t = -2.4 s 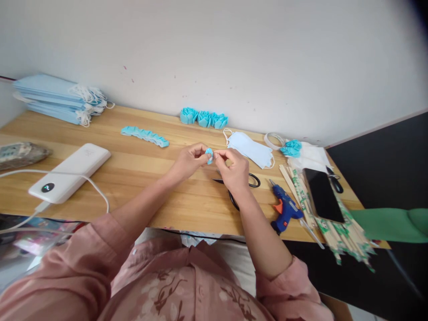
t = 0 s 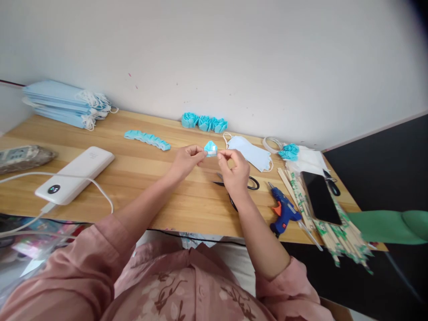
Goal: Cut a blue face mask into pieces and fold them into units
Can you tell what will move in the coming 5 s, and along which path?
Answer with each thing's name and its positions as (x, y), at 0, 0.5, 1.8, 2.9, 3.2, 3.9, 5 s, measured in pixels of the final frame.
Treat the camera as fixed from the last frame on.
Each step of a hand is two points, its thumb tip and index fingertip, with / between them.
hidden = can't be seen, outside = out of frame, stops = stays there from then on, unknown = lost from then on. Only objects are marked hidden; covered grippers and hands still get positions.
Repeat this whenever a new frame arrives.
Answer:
folded blue mask unit: (211, 148) (211, 152) (210, 146) (219, 157) (217, 163) (218, 156) (217, 159)
left hand: (208, 152)/(203, 159) (210, 157)/(208, 161) (206, 151)/(203, 157) (211, 147)/(212, 157) (216, 157)/(213, 161) (216, 158)/(211, 161) (217, 161)/(213, 163)
right hand: (221, 155)/(217, 156) (215, 158)/(212, 159) (229, 164)/(223, 167) (226, 159)/(224, 162) (224, 164)/(221, 165) stops

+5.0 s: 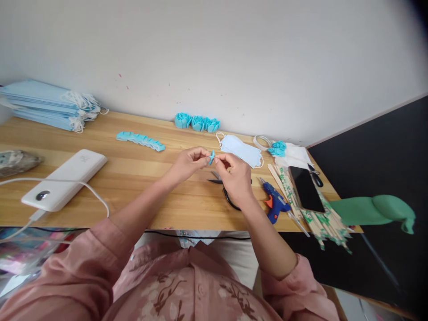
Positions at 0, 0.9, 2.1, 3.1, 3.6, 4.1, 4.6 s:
folded blue mask unit: (212, 158) (213, 159) (192, 165) (190, 139) (193, 162) (190, 163) (185, 168)
left hand: (212, 160)/(208, 161) (208, 158)/(205, 161) (165, 166)/(171, 168) (157, 164)/(160, 168) (173, 179)/(172, 176) (166, 182)/(173, 173) (167, 183)/(173, 176)
right hand: (217, 160)/(213, 163) (222, 226)/(221, 239) (198, 165)/(199, 168) (193, 141)/(196, 144) (196, 165)/(202, 172) (193, 164)/(197, 170) (189, 168)/(191, 174)

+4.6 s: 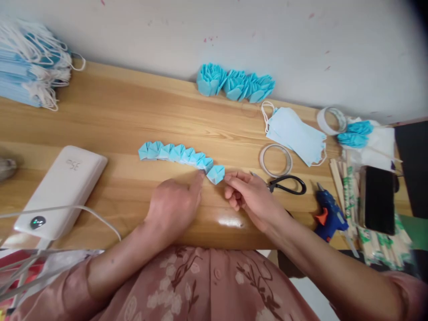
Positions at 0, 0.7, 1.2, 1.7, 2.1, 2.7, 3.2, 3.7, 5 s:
left hand: (191, 189)/(196, 174) (192, 189)/(197, 176) (193, 189)/(205, 178) (191, 187)/(200, 177) stops
right hand: (223, 177)/(225, 184) (222, 172)/(225, 181) (221, 172)/(224, 181) (222, 172)/(224, 181) (221, 172)/(223, 182) (240, 173)/(222, 167) (233, 166)/(213, 166) stops

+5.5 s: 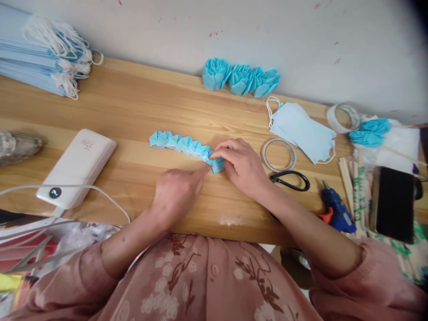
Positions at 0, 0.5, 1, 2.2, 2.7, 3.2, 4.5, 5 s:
strip of folded blue units: (185, 144) (185, 144) (185, 146) (173, 116) (158, 108) (174, 112) (166, 115) (163, 115)
left hand: (195, 177)/(204, 168) (197, 175)/(204, 166) (199, 174)/(205, 164) (173, 114)/(163, 109) (140, 118)/(131, 82) (183, 122)/(190, 96) (152, 130)/(160, 121) (174, 138)/(181, 132)
right hand: (228, 160)/(211, 161) (232, 157)/(215, 158) (241, 160)/(220, 154) (258, 228)/(243, 223) (256, 226)/(242, 222) (257, 227)/(243, 223) (255, 225)/(242, 221) (232, 198)/(213, 192)

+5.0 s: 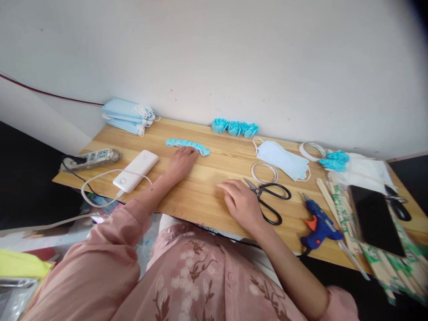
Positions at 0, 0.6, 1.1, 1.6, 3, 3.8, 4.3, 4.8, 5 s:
left hand: (193, 157)/(197, 155) (194, 157)/(198, 156) (194, 157)/(198, 156) (194, 157)/(199, 154) (193, 158)/(199, 156) (188, 155)/(195, 155) (190, 155)/(195, 156) (207, 167)/(206, 164) (246, 184)/(249, 178)
right hand: (228, 192)/(216, 187) (202, 154)/(209, 143) (205, 152)/(205, 142) (205, 152)/(204, 143) (212, 149)/(203, 148) (210, 150)/(202, 149) (282, 134)/(269, 114) (266, 209)/(263, 193) (278, 203)/(273, 188)

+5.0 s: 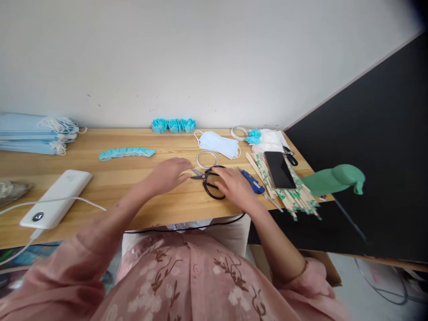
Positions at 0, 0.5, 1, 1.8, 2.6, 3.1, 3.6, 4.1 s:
blue face mask: (219, 144) (218, 142) (218, 143) (218, 142) (204, 136) (186, 141) (173, 164) (164, 173)
left hand: (189, 172)/(193, 167) (208, 168)/(208, 171) unknown
right hand: (218, 180)/(212, 169) (229, 154)/(227, 153) (229, 149)/(231, 152) (229, 148)/(231, 151) (210, 127)/(210, 130) (195, 140)/(193, 138) (189, 143)/(189, 145) (197, 137)/(196, 142)

